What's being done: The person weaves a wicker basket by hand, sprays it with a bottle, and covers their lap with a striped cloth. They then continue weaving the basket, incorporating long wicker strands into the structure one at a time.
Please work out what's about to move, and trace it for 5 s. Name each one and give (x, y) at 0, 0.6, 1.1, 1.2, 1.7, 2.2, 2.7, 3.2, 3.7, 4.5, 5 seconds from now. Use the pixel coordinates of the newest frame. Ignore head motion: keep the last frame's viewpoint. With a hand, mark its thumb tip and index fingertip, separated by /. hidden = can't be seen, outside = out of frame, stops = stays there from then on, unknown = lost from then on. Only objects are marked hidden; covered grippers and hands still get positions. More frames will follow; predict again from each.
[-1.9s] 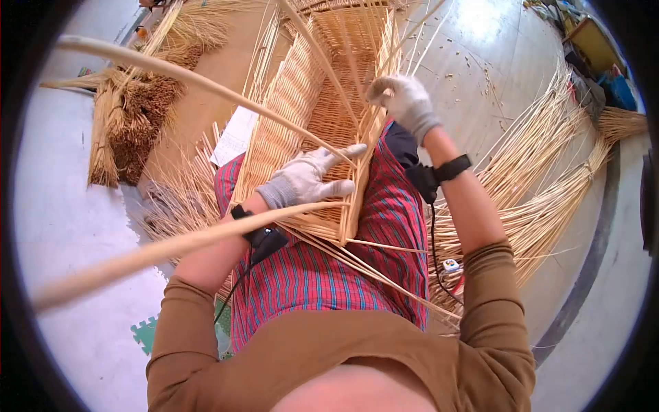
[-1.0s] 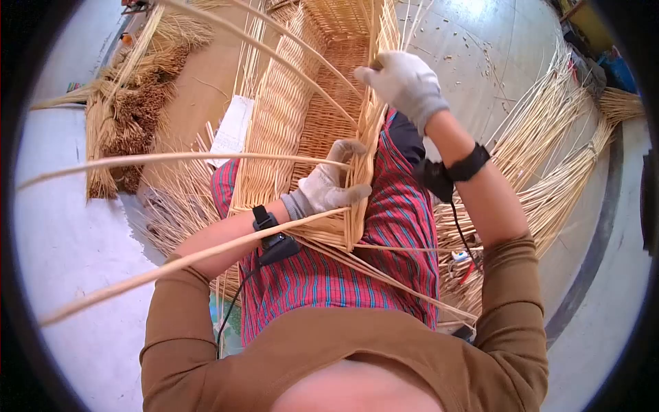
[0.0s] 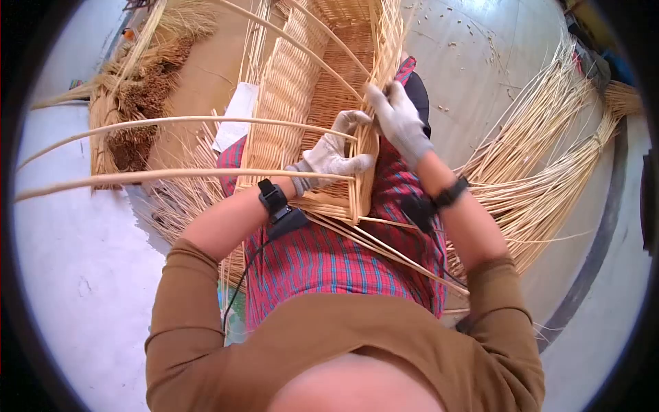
rectangular wicker basket: (317, 105) (324, 100) (324, 96) (333, 97) (308, 108) (318, 97) (311, 99) (305, 93) (311, 91) (314, 102) (318, 99)
left hand: (373, 163)/(368, 122) (374, 165)/(372, 116) (368, 159)/(378, 125) (373, 166)/(384, 131) (357, 137)/(369, 132) (363, 126)/(363, 113) (357, 116)/(367, 112) (354, 121)/(354, 87) (361, 128)/(368, 94) (375, 132)/(376, 97) (375, 133)/(378, 109)
right hand: (369, 90)/(379, 95) (348, 205)/(365, 178) (330, 179)/(321, 183) (304, 210)/(315, 212) (356, 159)/(354, 113) (394, 41)/(394, 39) (375, 93)/(383, 55) (332, 71)/(297, 38) (414, 40)/(430, 39) (358, 116)/(346, 105) (284, 170)/(289, 179)

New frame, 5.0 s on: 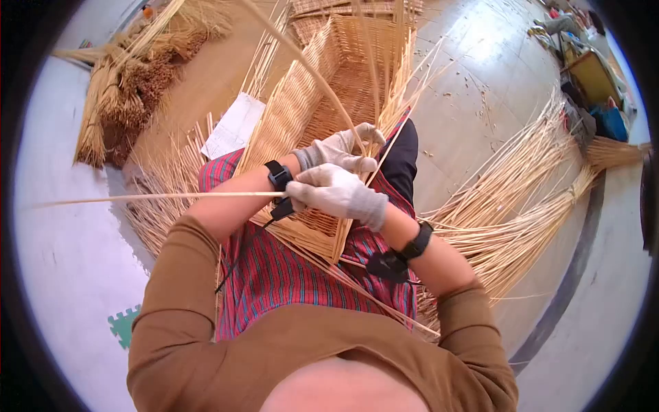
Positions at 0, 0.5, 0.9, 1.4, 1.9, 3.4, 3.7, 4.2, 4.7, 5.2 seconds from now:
rectangular wicker basket: (329, 129) (325, 130) (337, 121) (336, 123) (337, 123) (328, 126) (327, 127) (336, 122) stops
left hand: (375, 170)/(379, 148) (368, 127)/(374, 143) (377, 124)/(372, 116) (379, 131)/(381, 128) (376, 138)/(384, 137) (385, 141)/(384, 128) (374, 118)/(383, 125) (391, 113)/(381, 113) (388, 113)/(389, 108) (383, 114)/(386, 111)
right hand: (291, 188)/(292, 197) (374, 127)/(374, 114) (422, 75)/(427, 74) (394, 123)/(398, 117) (409, 119)/(409, 114) (324, 147)/(313, 153) (365, 118)/(388, 98) (419, 30)/(417, 20) (411, 68)/(422, 74) (414, 100)/(413, 98)

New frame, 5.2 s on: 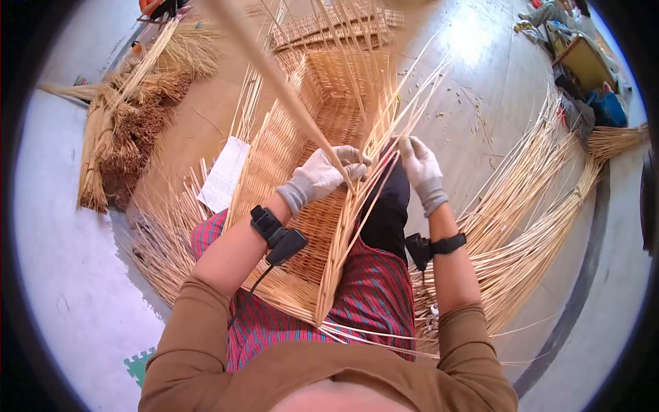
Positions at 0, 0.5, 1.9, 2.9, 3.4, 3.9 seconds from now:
rectangular wicker basket: (312, 180) (313, 183) (314, 181) (321, 168) stops
left hand: (362, 169)/(366, 164) (359, 166)/(369, 143) (361, 167)/(371, 145) (374, 132)/(381, 129) stops
right hand: (397, 143)/(397, 140) (349, 113)/(335, 83) (312, 167)/(314, 155) (393, 89)/(411, 97) (405, 126)/(407, 121) (405, 116)/(406, 108)

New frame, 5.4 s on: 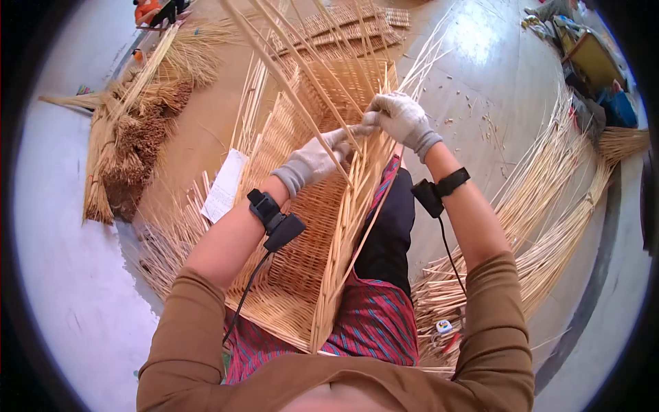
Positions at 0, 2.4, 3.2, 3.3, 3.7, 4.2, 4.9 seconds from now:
rectangular wicker basket: (307, 204) (300, 211) (309, 199) (311, 195) (316, 191) (311, 187) (306, 189)
left hand: (337, 153)/(367, 133) (348, 155)/(362, 149) (377, 127)/(378, 120) (377, 128)/(381, 124) (373, 113)/(373, 119) (371, 128)/(375, 102) (363, 217)/(356, 173)
right hand: (370, 115)/(374, 110) (334, 138)/(371, 105) (402, 63)/(406, 63) (391, 77)/(410, 77) (395, 101)/(400, 100) (375, 71)/(355, 41) (372, 86)/(373, 91)

